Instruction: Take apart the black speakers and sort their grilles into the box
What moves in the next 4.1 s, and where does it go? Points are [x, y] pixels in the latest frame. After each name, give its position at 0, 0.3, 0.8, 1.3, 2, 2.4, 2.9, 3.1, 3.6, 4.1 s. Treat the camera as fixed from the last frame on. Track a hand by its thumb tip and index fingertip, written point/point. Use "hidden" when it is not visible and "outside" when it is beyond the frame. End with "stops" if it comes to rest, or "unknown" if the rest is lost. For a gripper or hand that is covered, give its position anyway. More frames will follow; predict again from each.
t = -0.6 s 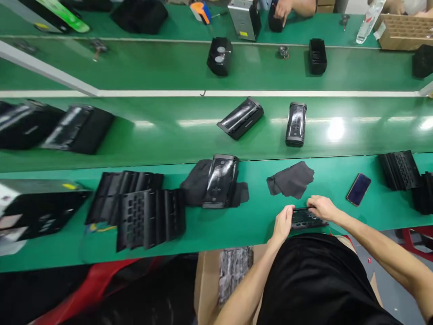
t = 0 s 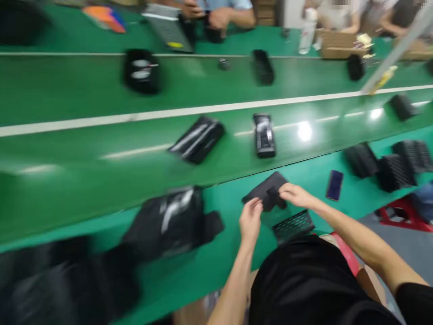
curved black honeycomb grille: [293, 227] [293, 227] [294, 230] [294, 229] [289, 223] [290, 225] [290, 226] [290, 225] [289, 216] [291, 214]
black mesh cloth sheet: [272, 193] [284, 213] [294, 227] [294, 227] [290, 224] [291, 225] [291, 228] [291, 227] [290, 218] [291, 216]
left hand: [259, 206]/[257, 201] [279, 210]/[278, 207] [286, 230]/[285, 225] [278, 222]/[274, 227] [271, 220]/[268, 217] [278, 219]/[270, 217] [275, 222]/[271, 218] [279, 219]/[270, 215] [279, 209]/[269, 210] [282, 207]/[268, 206]
right hand: [274, 196]/[278, 202] [292, 198]/[291, 205] [301, 223]/[302, 220] [304, 210]/[305, 210] [306, 209]/[307, 205] [306, 210]/[307, 206] [306, 217]/[307, 209] [305, 217]/[306, 208] [302, 205]/[303, 202] [303, 203]/[302, 201]

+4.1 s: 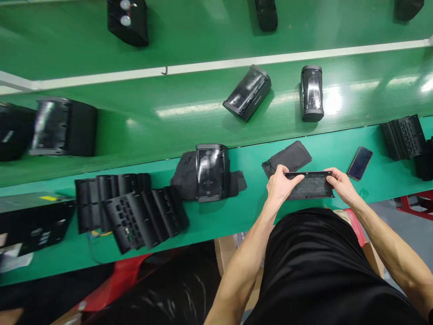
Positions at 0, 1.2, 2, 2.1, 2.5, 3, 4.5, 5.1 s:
curved black honeycomb grille: [309, 185] [309, 181] [306, 178] [307, 178] [305, 172] [278, 167] outside [210, 271]
black mesh cloth sheet: [309, 187] [309, 182] [307, 180] [307, 180] [307, 176] [282, 173] hidden hidden
black speaker body: [312, 93] [312, 93] [312, 93] [312, 93] [312, 93] [312, 93] [302, 168] [292, 172]
left hand: [301, 176]/[288, 172] [289, 177]/[290, 170] [287, 176]/[288, 169] [286, 175]/[287, 168] [278, 168]/[286, 166] [273, 156]/[296, 171] [278, 187]/[297, 158] [285, 173]/[290, 144]
right hand: [324, 177]/[323, 175] [329, 171]/[326, 169] [328, 175]/[327, 172] [328, 173]/[327, 171] [328, 166]/[327, 168] unknown

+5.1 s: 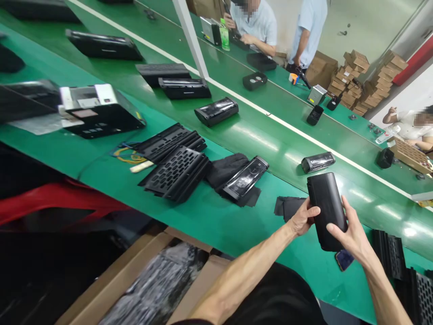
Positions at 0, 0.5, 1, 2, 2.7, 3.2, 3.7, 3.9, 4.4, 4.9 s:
curved black honeycomb grille: [315, 215] [341, 220] [348, 218] [325, 245] [370, 187] [370, 192] [370, 196] stops
black speaker body: [328, 211] [333, 217] [339, 213] [321, 241] [368, 192] [368, 194] stops
curved black honeycomb grille: hidden hidden hidden [174, 175] [174, 175] [174, 175] [177, 172] [172, 177] [286, 215] [306, 245]
black mesh cloth sheet: [292, 208] [292, 208] [292, 208] [292, 208] [292, 208] [292, 208] [299, 214] [299, 214] [307, 212] [330, 242]
left hand: [319, 211]/[323, 198] [309, 208]/[314, 180] [301, 213]/[310, 209] [299, 229]/[295, 220] [285, 217]/[283, 220] [210, 189]/[206, 192] [178, 181]/[175, 183] [163, 172]/[158, 176] [280, 230]/[279, 232] [301, 254]/[302, 236]
right hand: [327, 227]/[344, 199] [334, 245]/[342, 224] [330, 240]/[345, 215] [332, 249]/[328, 243] [376, 207]/[359, 203] [322, 229]/[323, 235] [303, 221]/[303, 228] [299, 221]/[299, 223] [319, 215]/[316, 218] [333, 231]/[331, 240]

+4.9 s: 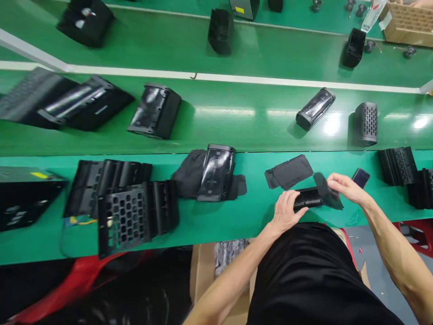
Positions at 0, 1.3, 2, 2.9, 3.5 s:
black mesh cloth sheet: [327, 191] [309, 197] [312, 200] stops
left hand: [307, 208]/[302, 193] [289, 192]/[291, 186] [289, 202]/[289, 182] [289, 195]/[289, 185] [288, 194]/[289, 185]
right hand: [326, 182]/[329, 188] [318, 187]/[319, 188] [326, 189]/[326, 188] [331, 189]/[328, 187] [329, 193]/[328, 188]

